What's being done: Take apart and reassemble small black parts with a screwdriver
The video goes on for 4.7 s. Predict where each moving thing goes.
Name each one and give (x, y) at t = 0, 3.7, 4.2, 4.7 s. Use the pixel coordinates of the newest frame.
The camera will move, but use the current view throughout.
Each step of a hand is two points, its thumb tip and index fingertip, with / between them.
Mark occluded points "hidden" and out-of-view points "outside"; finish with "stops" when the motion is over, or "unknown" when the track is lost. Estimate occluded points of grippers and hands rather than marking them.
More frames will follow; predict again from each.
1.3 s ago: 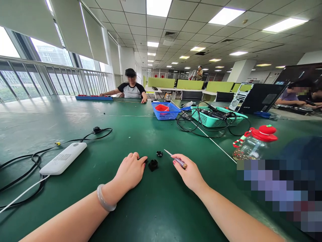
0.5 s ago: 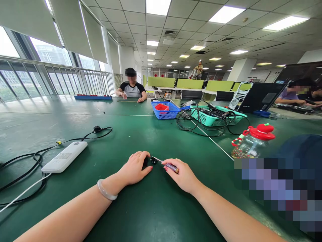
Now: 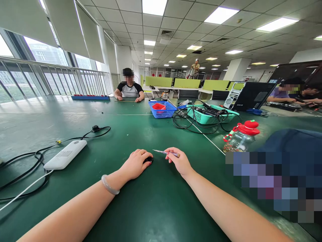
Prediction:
black plastic housing: (148, 160) hidden hidden (46, 196)

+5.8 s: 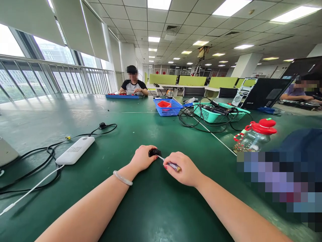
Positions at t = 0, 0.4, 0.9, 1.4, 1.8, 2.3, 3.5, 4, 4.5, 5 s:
small screwdriver: (170, 164) (168, 169) (165, 173) (167, 171) (171, 161) (169, 159) (172, 159) (174, 155) (174, 154) (181, 148)
left hand: (156, 156)/(157, 150) (156, 155)/(158, 148) (155, 156)/(157, 148) (156, 156)/(158, 149) (157, 157)/(157, 150) (157, 157)/(158, 146) (158, 160)/(159, 150) (158, 160)/(159, 150) (159, 159)/(160, 150) (151, 150)/(155, 142)
right hand: (166, 165)/(165, 168) (164, 170)/(165, 173) (161, 173)/(163, 176) (162, 170)/(163, 173) (168, 162)/(167, 165) (167, 159)/(166, 162) (169, 157)/(168, 163) (173, 153)/(171, 157) (172, 153)/(170, 156) (180, 147)/(177, 149)

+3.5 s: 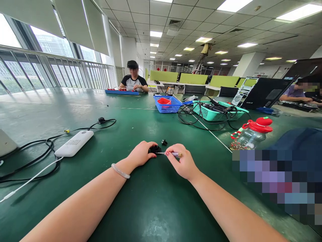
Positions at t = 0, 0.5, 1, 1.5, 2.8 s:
small screwdriver: (169, 154) (171, 150) (171, 149) (178, 144) (177, 142)
left hand: (155, 155)/(157, 145) (155, 154)/(157, 146) (156, 154)/(157, 145) (148, 145)/(153, 138) (155, 153)/(159, 150)
right hand: (166, 152)/(165, 157) (170, 148)/(168, 152) (169, 148)/(167, 151) (177, 142)/(174, 145) (181, 138)/(177, 141)

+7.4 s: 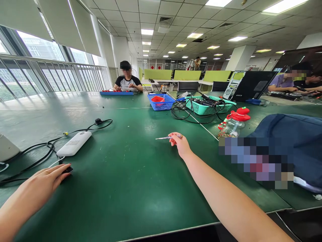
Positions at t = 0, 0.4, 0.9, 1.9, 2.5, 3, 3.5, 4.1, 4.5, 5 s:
small screwdriver: (169, 138) (168, 138) (167, 137) (157, 154) (157, 156) (162, 145) (159, 151) (158, 153) (158, 151) (162, 145)
black plastic housing: (67, 170) (61, 175) (144, 143) (149, 144) stops
left hand: (65, 173)/(70, 165) (63, 173)/(67, 167) (143, 146)/(146, 136) (149, 146)/(149, 141) stops
right hand: (171, 134)/(169, 136) (171, 134)/(169, 136) (166, 138)/(164, 138) (153, 154)/(155, 157) (152, 157)/(155, 157) (158, 143)/(159, 148) (155, 150)/(157, 153) (155, 153)/(155, 155) (154, 151)/(155, 153) (158, 145)/(159, 147)

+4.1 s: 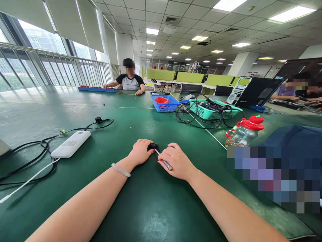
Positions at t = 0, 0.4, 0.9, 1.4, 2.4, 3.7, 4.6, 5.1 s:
small screwdriver: (164, 161) (165, 159) (169, 151) (172, 148) (170, 154) (174, 142) (170, 148) (169, 147)
left hand: (153, 149)/(153, 144) (153, 149)/(153, 144) (154, 150)/(154, 144) (155, 152)/(157, 145) (156, 155)/(156, 145) (144, 142)/(149, 134) (153, 152)/(155, 141) (155, 151)/(155, 149)
right hand: (161, 160)/(161, 162) (161, 158)/(161, 160) (164, 151)/(165, 153) (169, 144)/(170, 149) (166, 151)/(167, 157) (174, 141)/(171, 142) (168, 145)/(166, 148) (166, 147)/(164, 147)

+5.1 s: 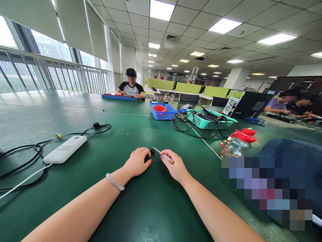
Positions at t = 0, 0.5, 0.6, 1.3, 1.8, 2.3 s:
small screwdriver: (164, 156) (163, 159) (165, 159) (170, 152) (167, 154) (166, 154)
black plastic housing: (147, 157) (147, 158) (147, 158) (148, 160) (83, 188) (38, 192)
left hand: (150, 160)/(151, 158) (148, 160)/(151, 148) (151, 160)/(152, 151) (151, 161)/(153, 161) (90, 187)/(89, 188) (49, 189)/(51, 184)
right hand: (162, 156)/(160, 156) (161, 158)/(159, 160) (163, 157)/(161, 159) (176, 147)/(172, 151) (175, 148)/(170, 152) (174, 149)/(170, 153)

